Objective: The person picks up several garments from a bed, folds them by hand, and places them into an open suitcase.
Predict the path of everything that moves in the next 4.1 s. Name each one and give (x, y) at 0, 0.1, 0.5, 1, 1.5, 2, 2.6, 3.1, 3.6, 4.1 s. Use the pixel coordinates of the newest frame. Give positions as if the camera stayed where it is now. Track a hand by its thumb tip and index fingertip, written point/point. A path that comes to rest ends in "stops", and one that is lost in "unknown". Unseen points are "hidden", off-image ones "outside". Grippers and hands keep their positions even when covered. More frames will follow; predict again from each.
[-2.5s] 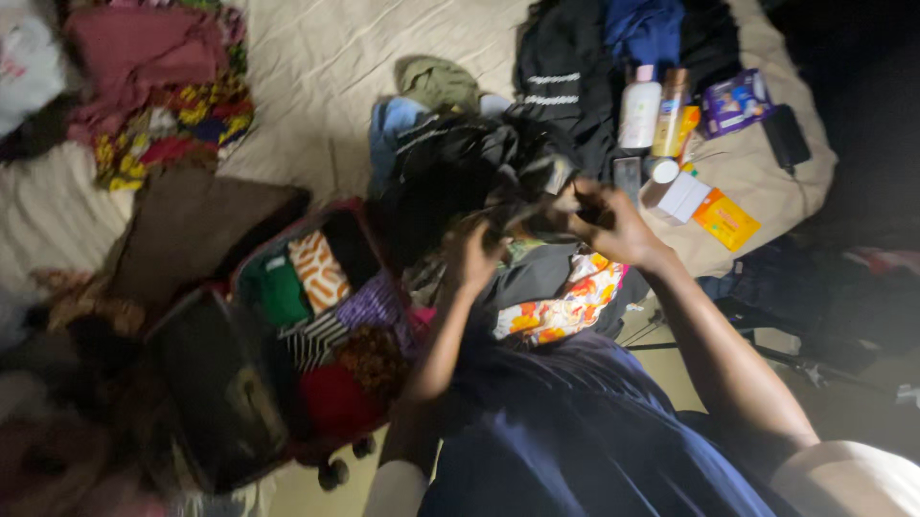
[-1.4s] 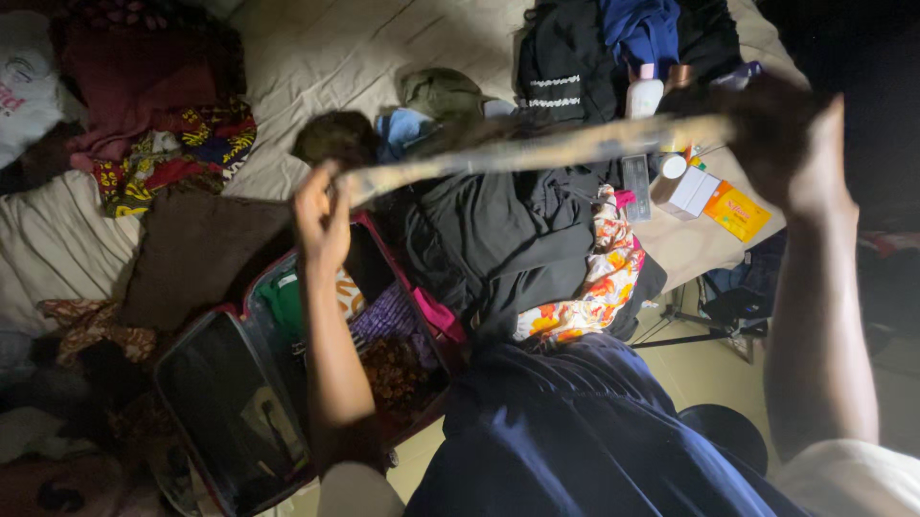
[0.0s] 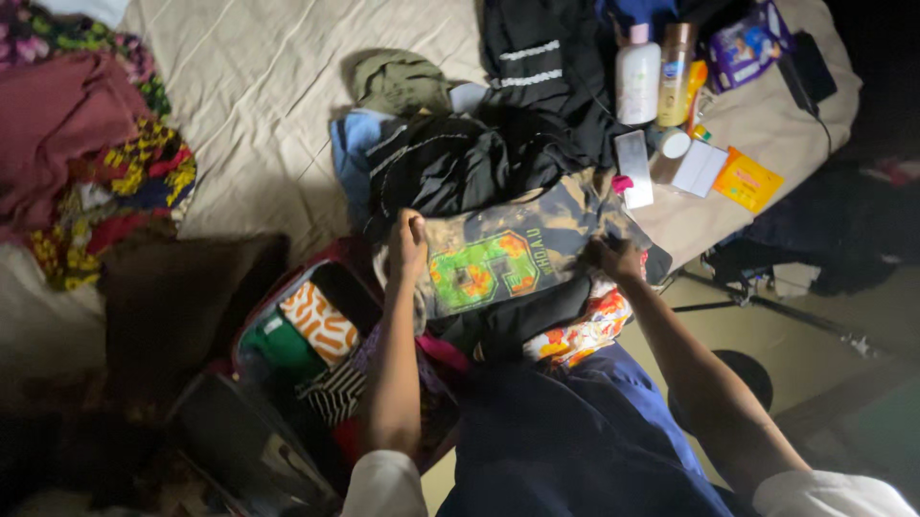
dark tie-dye T-shirt with green print: (510, 251) (515, 249) (518, 250) (538, 257) (516, 290) (539, 316) (527, 341) (482, 260) (502, 264) (501, 277)
left hand: (425, 219)/(418, 218) (441, 234)/(424, 221) (446, 246)/(426, 226) (498, 260)/(501, 257) (433, 311)/(441, 291) (470, 309)/(481, 289) (442, 320)/(441, 321) (383, 319)/(390, 316) (492, 343)/(484, 336) (501, 360)/(495, 335)
right hand: (589, 235)/(601, 233) (598, 231)/(607, 240) (630, 230)/(620, 231) (538, 290)/(521, 290) (587, 222)/(539, 222) (595, 285)/(590, 293) (587, 271)/(588, 274) (614, 240)/(598, 232) (569, 314)/(567, 302) (573, 342)/(559, 320)

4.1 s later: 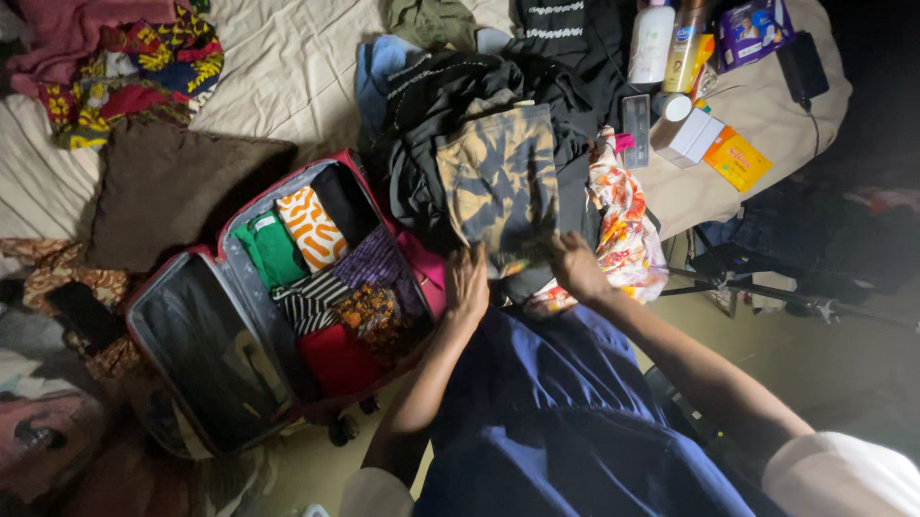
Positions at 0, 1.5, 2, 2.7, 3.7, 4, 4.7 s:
dark tie-dye T-shirt with green print: (499, 187) (517, 228) (514, 206) (506, 221) (513, 182) (511, 215) (506, 200)
left hand: (482, 272)/(482, 243) (483, 261)/(474, 272) (452, 142)/(456, 141) (465, 245)/(474, 219) (466, 202)/(460, 179) (474, 209)/(464, 199) (505, 212)/(484, 179)
right hand: (554, 262)/(545, 236) (565, 250)/(573, 258) (567, 129)/(575, 137) (574, 227)/(547, 202) (567, 189)/(564, 155) (544, 196)/(545, 180) (535, 173)/(533, 168)

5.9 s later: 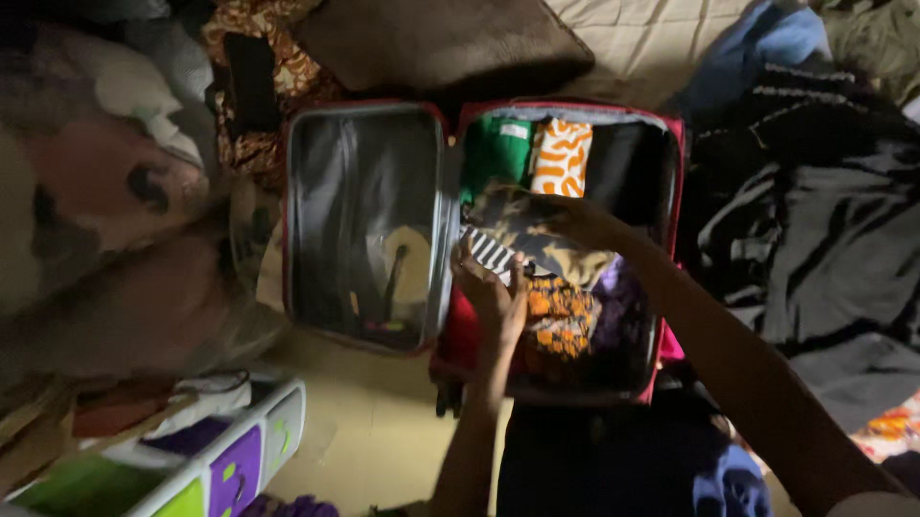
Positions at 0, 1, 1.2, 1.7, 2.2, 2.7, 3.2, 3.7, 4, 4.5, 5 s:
dark tie-dye T-shirt with green print: (535, 237) (495, 188) (496, 183) (518, 169) stops
white and orange floral garment: (888, 428) (888, 428) (888, 428) (888, 428) (903, 476) (857, 469) (905, 320) outside outside (895, 278) outside
left hand: (521, 261)/(473, 248) (492, 219)/(471, 188) (498, 218)/(473, 191) (520, 206)/(498, 180) outside outside outside outside outside (903, 358)/(893, 343) outside
right hand: (542, 230)/(533, 206) (476, 188)/(494, 151) (455, 182)/(461, 140) (545, 193)/(544, 185) outside outside outside outside outside outside outside

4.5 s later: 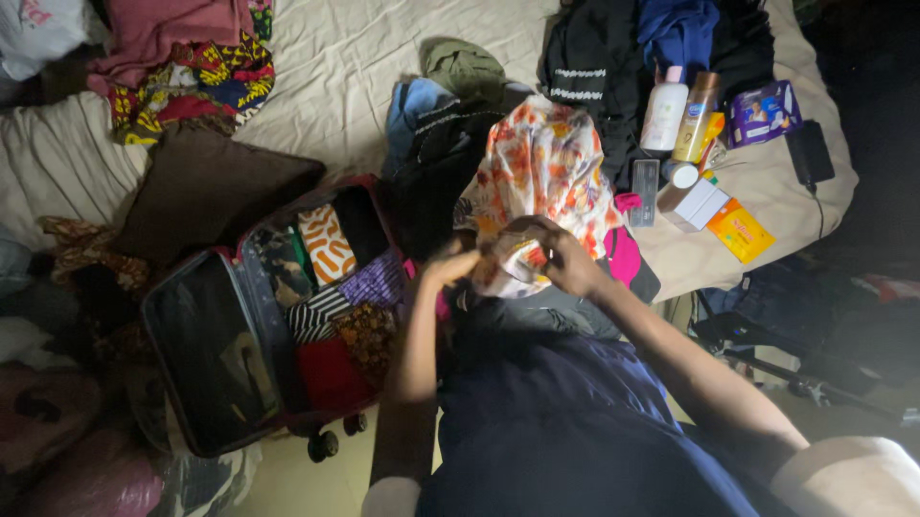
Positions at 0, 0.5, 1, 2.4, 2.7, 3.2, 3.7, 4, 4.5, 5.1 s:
white and orange floral garment: (539, 194) (570, 182) (566, 207) (554, 204) (547, 203) (563, 208) (584, 212) (575, 220) (562, 215) (528, 172)
left hand: (486, 253)/(488, 246) (563, 248)/(561, 211) (520, 194)/(519, 184) (527, 209)/(522, 202) (536, 215)/(531, 201) (543, 213)/(501, 182) (553, 225)/(539, 177) (515, 189)/(504, 162) (517, 213)/(492, 213) (424, 140)/(395, 167)
right hand: (537, 263)/(514, 235) (617, 216)/(621, 208) (644, 227)/(646, 192) (582, 243)/(587, 227) (545, 235)/(549, 198) (580, 175)/(580, 146) (641, 190)/(635, 159) (639, 183)/(635, 150) (626, 179)/(608, 149) (659, 81)/(633, 77)

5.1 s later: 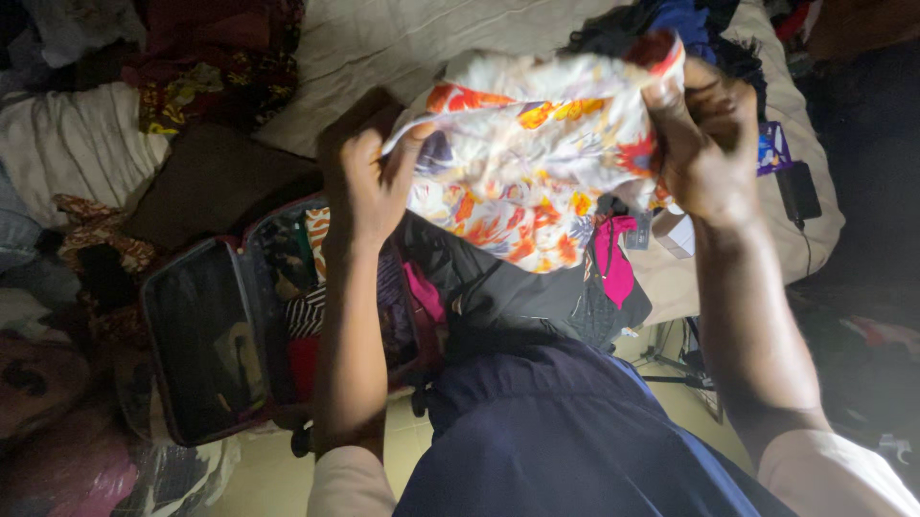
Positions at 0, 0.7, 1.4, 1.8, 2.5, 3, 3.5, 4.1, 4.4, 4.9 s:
white and orange floral garment: (525, 158) (503, 175) (538, 189) (582, 177) (519, 197) (508, 228) (495, 228) (499, 222) (518, 221) (507, 220)
left hand: (430, 138)/(401, 162) (422, 122)/(410, 120) (518, 169)/(516, 139) (523, 203)/(535, 186) (403, 157)/(412, 157) (338, 188)/(336, 181) (363, 185)/(368, 180) (366, 187)/(376, 180) (384, 201)/(375, 184) (396, 236)/(406, 229)
right hand: (643, 90)/(620, 86) (599, 75)/(583, 75) (538, 182)/(540, 141) (642, 144)/(617, 132) (626, 177)/(627, 151) (694, 157)/(680, 142) (662, 167)/(652, 153) (625, 193)/(615, 177) (677, 155)/(684, 135) (633, 211)/(614, 205)

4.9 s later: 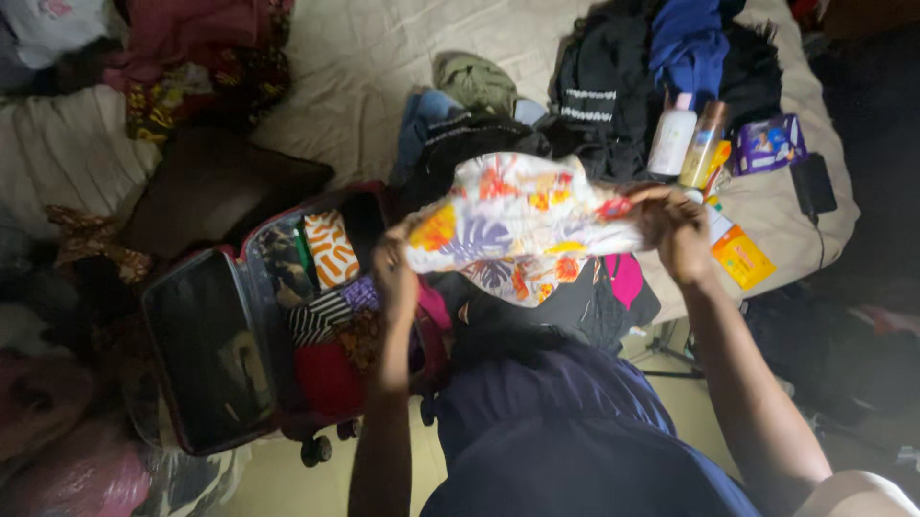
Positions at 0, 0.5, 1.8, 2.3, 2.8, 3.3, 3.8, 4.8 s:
white and orange floral garment: (520, 223) (516, 228) (593, 187) (606, 209) (570, 204) (590, 200) (578, 195) (675, 170)
left hand: (404, 240)/(414, 231) (488, 282)/(471, 253) (515, 160)/(478, 167) (513, 216)/(495, 225) (565, 180)/(561, 167) (552, 182)/(553, 165) (520, 170)/(511, 172) (597, 245)/(583, 212)
right hand: (654, 214)/(634, 207) (562, 265)/(565, 237) (748, 152)/(739, 118) (752, 162)/(767, 131) (590, 133)/(602, 119) (604, 185)/(603, 136) (598, 170)/(612, 96) (705, 189)/(712, 117)

